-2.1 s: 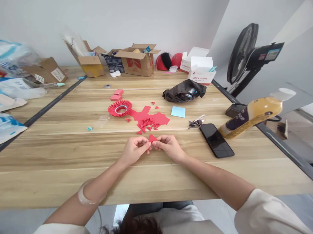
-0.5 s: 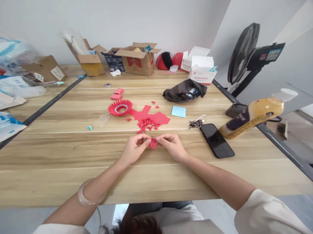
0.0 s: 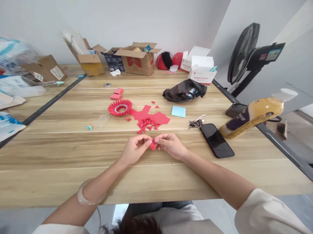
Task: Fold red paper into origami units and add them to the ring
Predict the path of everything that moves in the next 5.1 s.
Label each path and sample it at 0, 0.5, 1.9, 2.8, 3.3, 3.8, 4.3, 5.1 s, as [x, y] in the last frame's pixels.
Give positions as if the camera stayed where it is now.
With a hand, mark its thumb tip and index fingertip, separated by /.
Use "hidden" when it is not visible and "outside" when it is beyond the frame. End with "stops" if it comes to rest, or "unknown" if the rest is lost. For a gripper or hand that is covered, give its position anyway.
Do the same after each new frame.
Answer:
small red origami paper unit: [154, 145] [153, 146] [152, 138] stops
left hand: [153, 142]/[153, 144] [152, 143]/[154, 146] [151, 140]/[150, 138] [152, 142]/[150, 141] stops
right hand: [156, 141]/[154, 142] [155, 142]/[152, 144] [154, 142]/[152, 144] [155, 141]/[154, 143] [157, 147]/[152, 147] [157, 148]/[150, 147] [156, 141]/[153, 143] [156, 139]/[153, 142]

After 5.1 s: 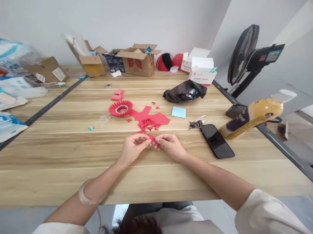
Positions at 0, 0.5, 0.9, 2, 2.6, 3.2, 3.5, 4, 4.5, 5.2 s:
left hand: [152, 142]/[150, 141] [154, 143]/[152, 142] [153, 142]/[151, 141] [153, 143]/[152, 141] [153, 142]/[152, 141] [154, 145]/[152, 143] [154, 145]/[154, 142] [152, 144]/[154, 144] [153, 145]/[155, 142] [153, 146]/[155, 148]
right hand: [156, 140]/[153, 143] [155, 139]/[155, 142] [155, 140]/[155, 143] [157, 148]/[151, 147] [154, 144]/[153, 147] [156, 140]/[153, 143] [156, 141]/[156, 143] stops

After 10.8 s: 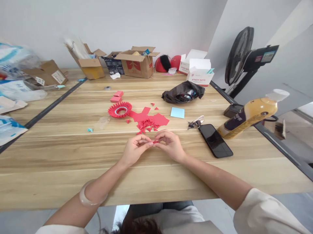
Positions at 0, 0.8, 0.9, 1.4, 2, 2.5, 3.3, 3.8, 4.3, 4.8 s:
small red origami paper unit: [155, 142] [151, 141] [152, 141] [153, 147] [160, 139] [158, 140] [154, 141] [144, 139] [142, 133] [142, 133]
red and blue origami ring: [120, 110] [120, 110] [120, 110] [120, 110] [120, 110] [120, 114] [121, 123] [125, 149] [129, 151] [129, 151]
left hand: [153, 144]/[151, 142] [148, 144]/[149, 147] [149, 144]/[148, 147] [150, 147]/[153, 146] [121, 125]/[118, 121] unknown
right hand: [153, 146]/[155, 142] [154, 144]/[153, 143] [155, 144]/[153, 143] [156, 151]/[156, 146] [161, 139]/[161, 135] [160, 142]/[160, 139] [158, 143]/[156, 140] [147, 142]/[147, 140] [147, 136]/[146, 133] [146, 137]/[145, 134]

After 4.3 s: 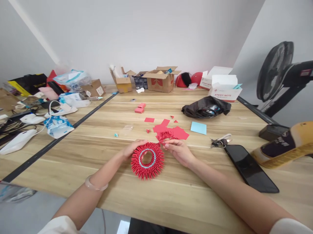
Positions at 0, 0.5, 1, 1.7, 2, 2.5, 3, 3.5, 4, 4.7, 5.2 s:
red and blue origami ring: [147, 160] [147, 160] [148, 160] [148, 162] [147, 161] [147, 163] [146, 164] [145, 163] [146, 164] [152, 165] [154, 169]
left hand: [148, 142]/[150, 149] [145, 134]/[153, 147] [149, 138]/[151, 149] [150, 139]/[151, 152] [150, 139]/[152, 150] [151, 140]/[151, 152] [152, 142]/[151, 154] [150, 141]/[151, 151] [151, 141]/[152, 152] [152, 144]/[154, 154] [159, 159]/[159, 158]
right hand: [166, 147]/[166, 143] [165, 148]/[165, 145] [164, 149]/[165, 146] [164, 149]/[164, 146] [165, 147]/[163, 146] [163, 149]/[163, 148] [162, 150]/[162, 150] [161, 151]/[162, 151] [161, 153]/[162, 152] [160, 150]/[162, 149] [160, 150]/[157, 148]

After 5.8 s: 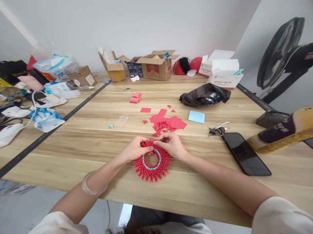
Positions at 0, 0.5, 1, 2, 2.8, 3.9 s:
red and blue origami ring: [152, 161] [150, 161] [149, 160] [145, 162] [142, 164] [141, 165]
small red origami paper unit: hidden hidden [163, 131] [158, 139] [154, 142] [152, 143]
left hand: [156, 149]/[156, 149] [155, 145]/[156, 145] [154, 144]/[154, 146] [154, 149]/[155, 148] [150, 149]/[152, 148] [148, 150]/[150, 151]
right hand: [154, 143]/[155, 144] [166, 130]/[163, 128] [166, 133]/[163, 134] [160, 140]/[160, 139] [158, 145]/[156, 141] [154, 146]/[154, 143]

